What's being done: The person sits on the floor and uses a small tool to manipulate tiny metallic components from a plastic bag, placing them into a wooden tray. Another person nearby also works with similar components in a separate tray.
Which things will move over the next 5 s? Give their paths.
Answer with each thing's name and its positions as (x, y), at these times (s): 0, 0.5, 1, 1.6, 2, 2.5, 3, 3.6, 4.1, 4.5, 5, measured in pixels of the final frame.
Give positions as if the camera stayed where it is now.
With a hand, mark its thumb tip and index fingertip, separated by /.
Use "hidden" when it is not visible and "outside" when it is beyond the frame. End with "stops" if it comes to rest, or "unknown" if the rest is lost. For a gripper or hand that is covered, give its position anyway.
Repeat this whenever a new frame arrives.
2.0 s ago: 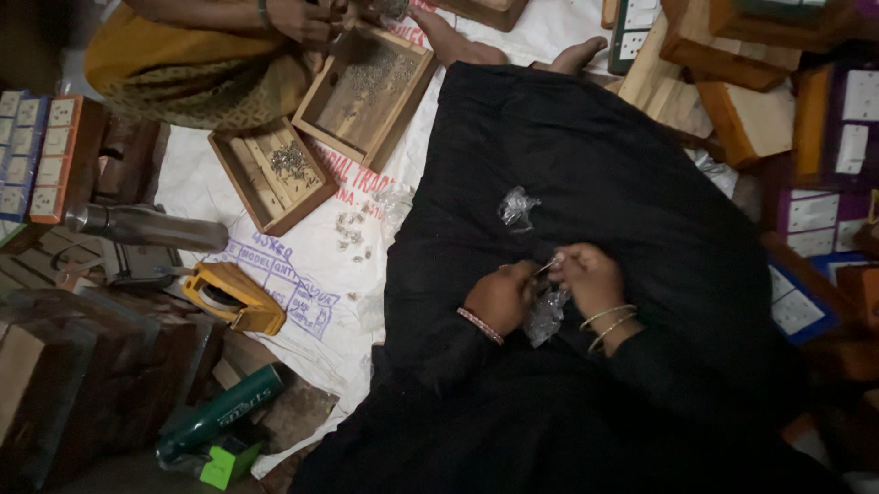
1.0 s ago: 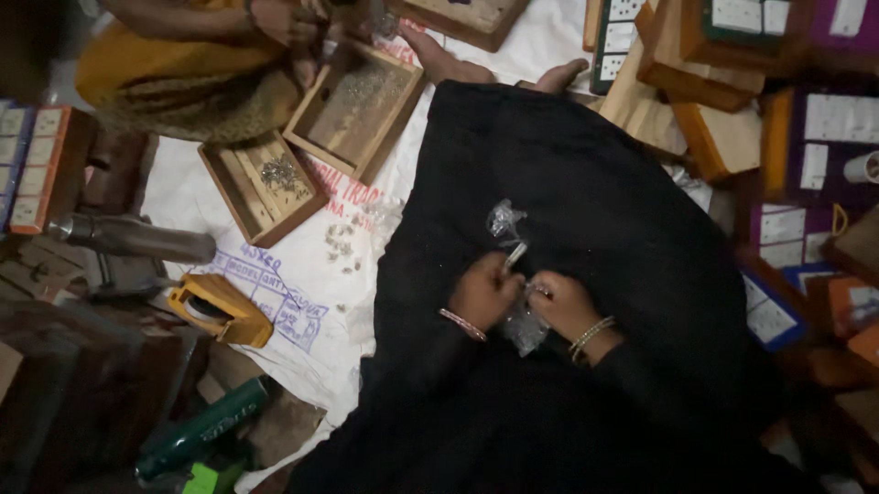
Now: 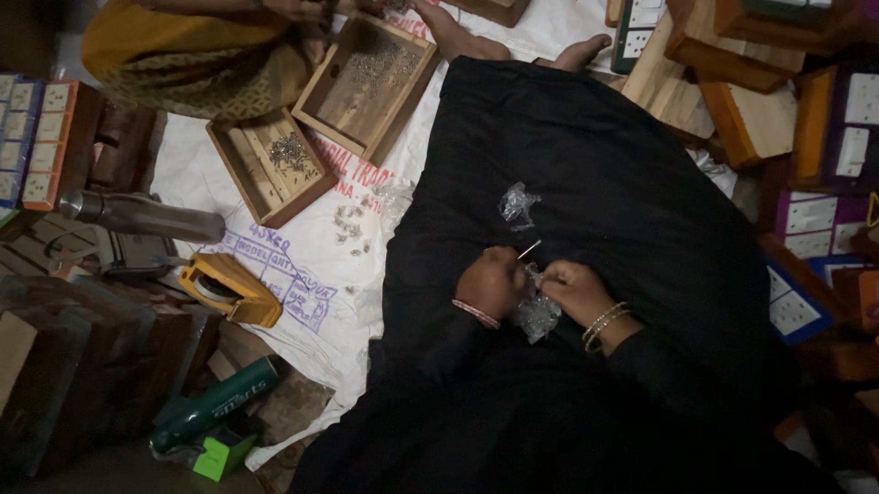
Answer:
small wooden-handled screwdriver: (522, 255) (522, 260) (523, 255) (544, 253) (560, 251) (556, 247) (547, 266) (519, 250) (527, 251) (527, 252) (530, 265)
left hand: (519, 269)/(514, 266) (522, 273)/(518, 264) (522, 268)/(521, 265) (541, 269)/(540, 254) (507, 222)/(509, 221) (545, 234)/(537, 227) (540, 288)/(533, 274) (533, 257)/(531, 261) (537, 268)/(535, 264) (537, 263)/(538, 262) (543, 247)/(548, 252)
right hand: (543, 284)/(541, 285) (543, 278)/(540, 277) (538, 275)/(538, 277) (546, 282)/(542, 274) (553, 269)/(549, 261) (547, 272)/(547, 263) (582, 246)/(589, 232) (541, 268)/(536, 269) (550, 266)/(543, 257) (560, 263)/(555, 262) (542, 292)/(539, 288)

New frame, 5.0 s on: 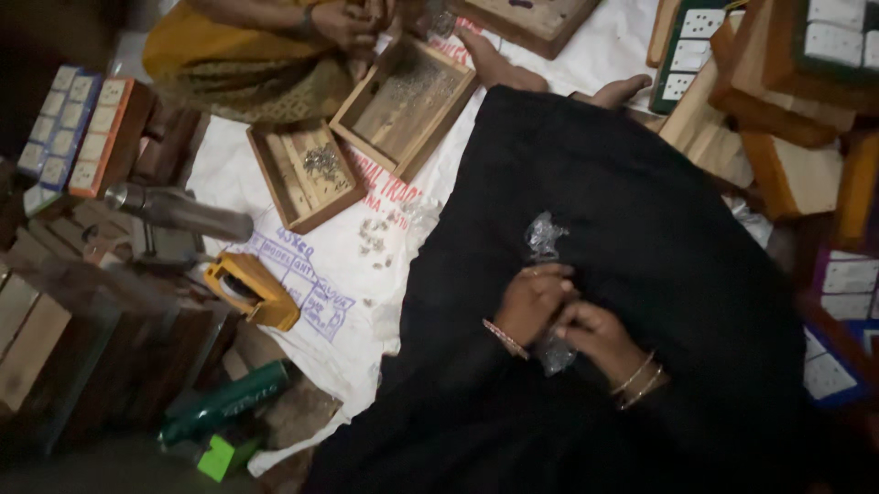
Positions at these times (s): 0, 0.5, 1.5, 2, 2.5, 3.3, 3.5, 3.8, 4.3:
small wooden-handled screwdriver: (551, 297) (552, 309) (561, 316) (564, 319) (577, 287) (548, 305) (535, 310) hidden hidden
wooden tray with dark stains: (529, 16) (529, 16) outside (538, 14) (321, 254) (335, 287) stops
clear plastic bag of metal components: (555, 350) hidden hidden (546, 330) (546, 330) (547, 338) (544, 335) hidden hidden
left hand: (567, 282)/(571, 288) (541, 121)/(523, 98) (561, 55)/(554, 56) (500, 140)/(483, 115) (358, 320)/(346, 310) (367, 336)/(354, 337) (396, 252)/(384, 241) (653, 227)/(669, 192) (683, 215)/(678, 214)
right hand: (561, 326)/(559, 322) (545, 343)/(544, 337) (589, 321)/(591, 314) (557, 344)/(554, 342) (567, 309)/(564, 304) (543, 341)/(543, 339) (531, 345)/(535, 345) (528, 347)/(526, 341) (537, 350)/(533, 344)

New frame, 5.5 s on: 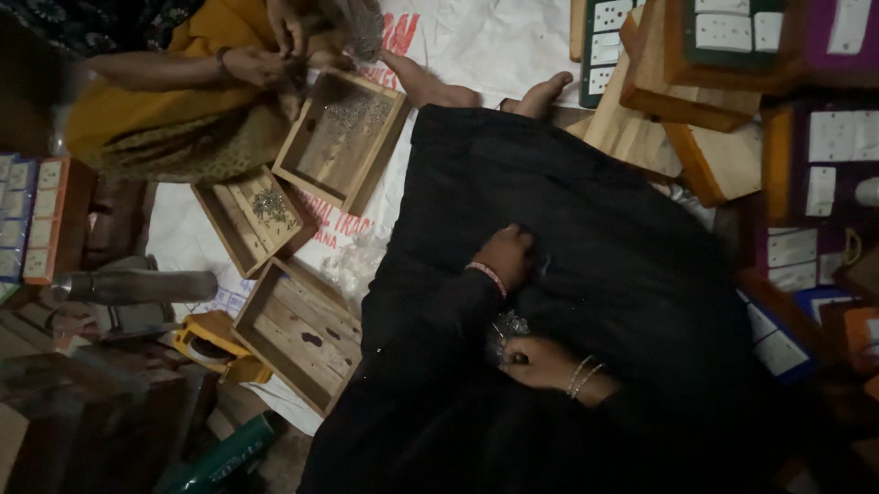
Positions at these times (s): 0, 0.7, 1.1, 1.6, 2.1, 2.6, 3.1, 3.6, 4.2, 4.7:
small wooden-handled screwdriver: (504, 339) (500, 338) (504, 331) (510, 322) (544, 298) (541, 297) (543, 291) (521, 285) hidden hidden
clear plastic bag of metal components: (507, 338) (503, 338) (504, 354) (509, 345) (529, 339) (529, 339) (538, 341) (538, 344) (559, 348) (537, 345)
left hand: (529, 254)/(527, 241) (490, 247)/(485, 245) (534, 283)/(547, 283) (316, 278)/(314, 273) (344, 321)/(343, 318) (487, 299)/(480, 286) (530, 288)/(532, 282) (530, 299)/(535, 300) (544, 300)/(552, 294) (419, 358)/(423, 346)
right hand: (508, 370)/(508, 364) (508, 372)/(508, 368) (508, 371)/(508, 368) (515, 360)/(515, 359) (541, 322)/(539, 318) (543, 322)/(542, 321) (552, 293)/(550, 289) (549, 302)/(546, 301) (573, 284)/(571, 284) (556, 319)/(562, 315)

